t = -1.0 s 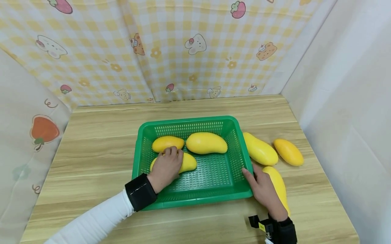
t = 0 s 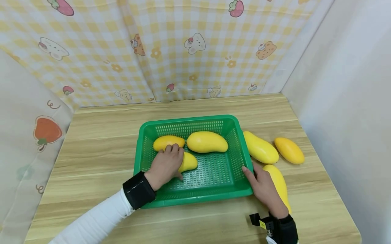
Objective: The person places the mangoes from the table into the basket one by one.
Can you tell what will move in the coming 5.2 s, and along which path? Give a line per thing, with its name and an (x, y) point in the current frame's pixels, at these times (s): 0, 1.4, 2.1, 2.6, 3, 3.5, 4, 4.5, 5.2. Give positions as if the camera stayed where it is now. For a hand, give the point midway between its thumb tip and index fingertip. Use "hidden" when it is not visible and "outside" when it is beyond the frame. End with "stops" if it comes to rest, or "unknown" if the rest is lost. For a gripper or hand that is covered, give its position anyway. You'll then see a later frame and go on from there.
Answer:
small orange-yellow mango: (290, 150) (290, 150) (290, 150) (290, 150) (290, 150) (288, 150) (287, 149) (289, 147) (287, 137)
left hand: (177, 169) (140, 170) (140, 176) stops
right hand: (242, 168) (242, 168) (242, 167) (266, 160) (291, 145) (287, 145) (285, 148) (289, 148) (286, 138)

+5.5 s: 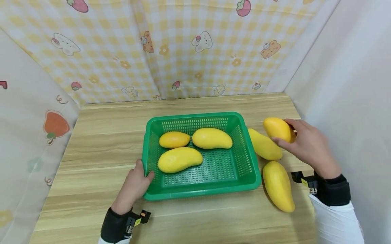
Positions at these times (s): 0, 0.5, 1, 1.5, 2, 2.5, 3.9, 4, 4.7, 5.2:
small orange-yellow mango: (280, 131) (256, 129) (228, 137) (217, 144) (215, 149) (214, 152) (218, 156) stops
right hand: (279, 132) (254, 129) (226, 137) (215, 144) (213, 149) (211, 153) (215, 159) (215, 159) (224, 152) (238, 132)

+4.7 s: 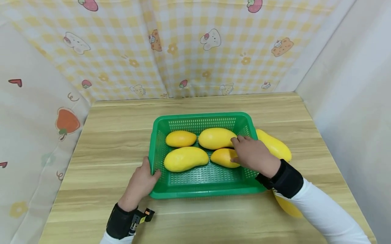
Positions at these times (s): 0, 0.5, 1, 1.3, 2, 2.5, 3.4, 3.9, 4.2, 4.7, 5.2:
large plump yellow mango: (288, 192) (288, 192) (288, 192) (288, 192) (288, 192) (284, 188) (281, 186) (282, 187) (286, 177) (282, 163) (256, 163)
right hand: (231, 153) (246, 133) (268, 133) (274, 140) (278, 164) (283, 179) (278, 182) (280, 181) (286, 174) (283, 161) (255, 164)

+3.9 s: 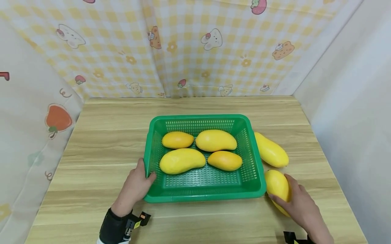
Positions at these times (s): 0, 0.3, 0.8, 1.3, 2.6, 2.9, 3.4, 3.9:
large plump yellow mango: (280, 192) (285, 183) (281, 169) (256, 169) (198, 181) (189, 185) (186, 182) (185, 181)
right hand: (278, 186) (284, 179) (282, 166) (254, 169) (192, 184) (184, 187) (179, 182) (178, 182)

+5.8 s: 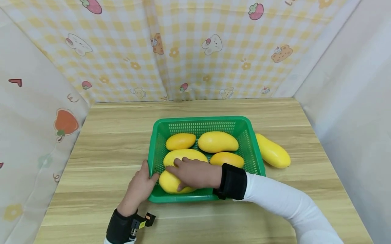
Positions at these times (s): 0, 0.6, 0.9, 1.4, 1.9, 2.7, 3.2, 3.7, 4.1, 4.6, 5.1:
long yellow mango: (272, 152) (272, 152) (272, 152) (272, 152) (272, 152) (272, 152) (272, 151) (270, 150) (269, 149) (270, 143) (267, 137)
right hand: (169, 182) (167, 183) (167, 182) (172, 174) (197, 153) (255, 136) (268, 143) (265, 152) (266, 150) (272, 146) (271, 141)

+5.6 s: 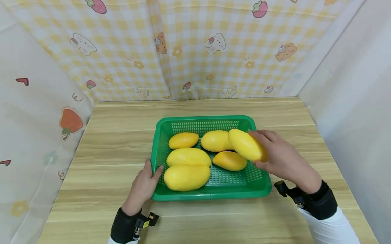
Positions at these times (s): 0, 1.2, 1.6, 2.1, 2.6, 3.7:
long yellow mango: (247, 146) (228, 169) (229, 176) (231, 179) (233, 175) (230, 176)
right hand: (251, 149) (229, 171) (229, 176) (230, 178) (237, 167) (231, 180)

